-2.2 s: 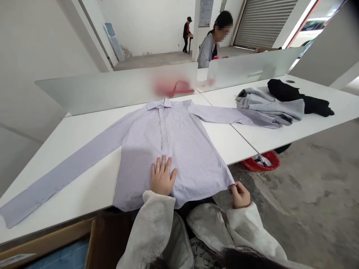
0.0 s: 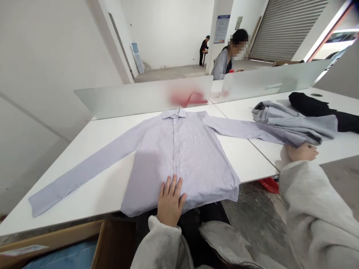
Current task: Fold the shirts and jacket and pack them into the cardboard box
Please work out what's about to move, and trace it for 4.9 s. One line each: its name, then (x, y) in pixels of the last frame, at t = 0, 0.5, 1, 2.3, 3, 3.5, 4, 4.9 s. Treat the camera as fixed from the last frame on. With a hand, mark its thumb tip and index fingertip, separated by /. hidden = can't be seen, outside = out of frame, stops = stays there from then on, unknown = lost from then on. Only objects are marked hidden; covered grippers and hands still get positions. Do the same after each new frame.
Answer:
left hand: (184, 193)/(181, 179) (184, 193)/(181, 179) (184, 193)/(182, 179) (95, 202)/(93, 194) unknown
right hand: (284, 145)/(299, 143) (276, 110)/(280, 111) (220, 128)/(216, 126) (218, 129)/(212, 124) (205, 139)/(204, 132) (205, 138)/(204, 132) (207, 135)/(202, 134) (209, 143)/(212, 148)

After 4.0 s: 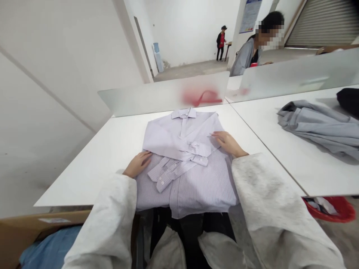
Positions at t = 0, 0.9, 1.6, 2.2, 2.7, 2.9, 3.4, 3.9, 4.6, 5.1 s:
left hand: (150, 158)/(151, 155) (151, 153)/(148, 145) (156, 144)/(155, 146) (155, 144)/(155, 146) (151, 140)/(155, 138) (161, 146)/(161, 139) (163, 143)/(162, 136) (163, 143)/(162, 135) (157, 139)/(159, 134) (156, 175)/(161, 165)
right hand: (215, 139)/(210, 137) (214, 148)/(219, 154) (218, 153)/(212, 155) (222, 157)/(217, 160) (213, 140)/(210, 140) (203, 152)/(201, 142) (202, 147)/(201, 137) unknown

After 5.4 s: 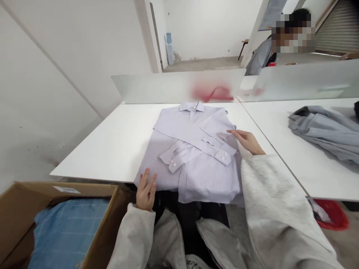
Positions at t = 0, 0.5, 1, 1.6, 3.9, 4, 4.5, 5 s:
lavender striped shirt: (192, 149) (192, 149) (190, 152) (189, 152) hidden (190, 138) stops
left hand: (152, 185)/(155, 175) (139, 188)/(138, 187) (141, 189)/(141, 184) (165, 194)/(163, 186) unknown
right hand: (233, 134)/(228, 133) (282, 204)/(273, 206) (237, 197)/(238, 203) (230, 198)/(226, 202) unknown

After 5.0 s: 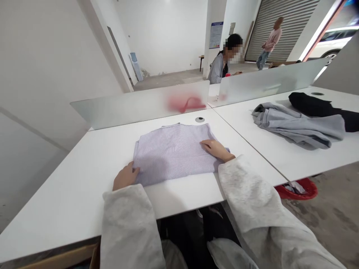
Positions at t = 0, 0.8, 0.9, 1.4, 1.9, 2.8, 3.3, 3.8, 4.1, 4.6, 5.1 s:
left hand: (138, 166)/(133, 162) (129, 182)/(130, 183) (127, 183)/(128, 184) (124, 187)/(128, 185) (131, 188)/(127, 179) (164, 173)/(158, 164) (162, 153)/(158, 147) (177, 149)/(175, 142) (154, 145)/(150, 140) (142, 148)/(139, 144) (193, 158)/(190, 146)
right hand: (205, 144)/(200, 143) (227, 161)/(225, 156) (230, 161)/(227, 156) (234, 163)/(232, 159) (235, 163)/(232, 160) (215, 163)/(213, 153) (206, 152)/(200, 143) (179, 147)/(177, 140) (192, 138)/(193, 132) (212, 133)/(212, 129) (218, 129)/(217, 123)

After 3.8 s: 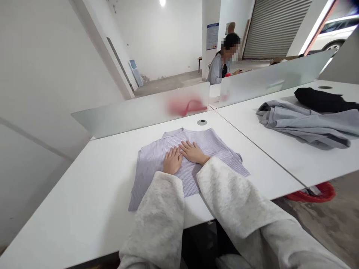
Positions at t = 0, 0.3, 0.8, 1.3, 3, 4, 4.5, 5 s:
lavender striped shirt: (182, 164) (182, 164) (182, 164) (182, 164) (185, 165) (192, 164) (160, 168) (164, 169)
left hand: (180, 156)/(178, 149) (156, 152)/(152, 147) (144, 156)/(141, 151) (198, 166)/(194, 153) (226, 152)/(230, 148) (183, 147)/(187, 143) unknown
right hand: (182, 153)/(180, 146) (196, 143)/(196, 136) (216, 136)/(215, 132) (222, 132)/(221, 126) unknown

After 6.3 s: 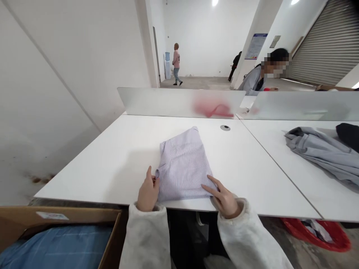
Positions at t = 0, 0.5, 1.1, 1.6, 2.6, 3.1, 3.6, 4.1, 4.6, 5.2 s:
lavender striped shirt: (183, 166) (184, 168) (185, 170) (185, 170) (185, 170) (185, 170) (187, 169) (189, 171) (192, 182) outside
left hand: (160, 175)/(154, 165) (197, 178)/(193, 167) (187, 180)/(183, 169) (198, 202)/(192, 182) (216, 189)/(212, 172) (215, 193)/(211, 178) (161, 150)/(162, 149) (167, 151)/(165, 146) (161, 163)/(158, 155) unknown
right hand: (216, 191)/(203, 185) (214, 208)/(203, 203) (174, 167)/(167, 162) (167, 153)/(162, 147) (197, 162)/(190, 154) (195, 143)/(191, 140) (198, 140)/(197, 144) (198, 139)/(195, 139) (188, 150)/(188, 147) outside

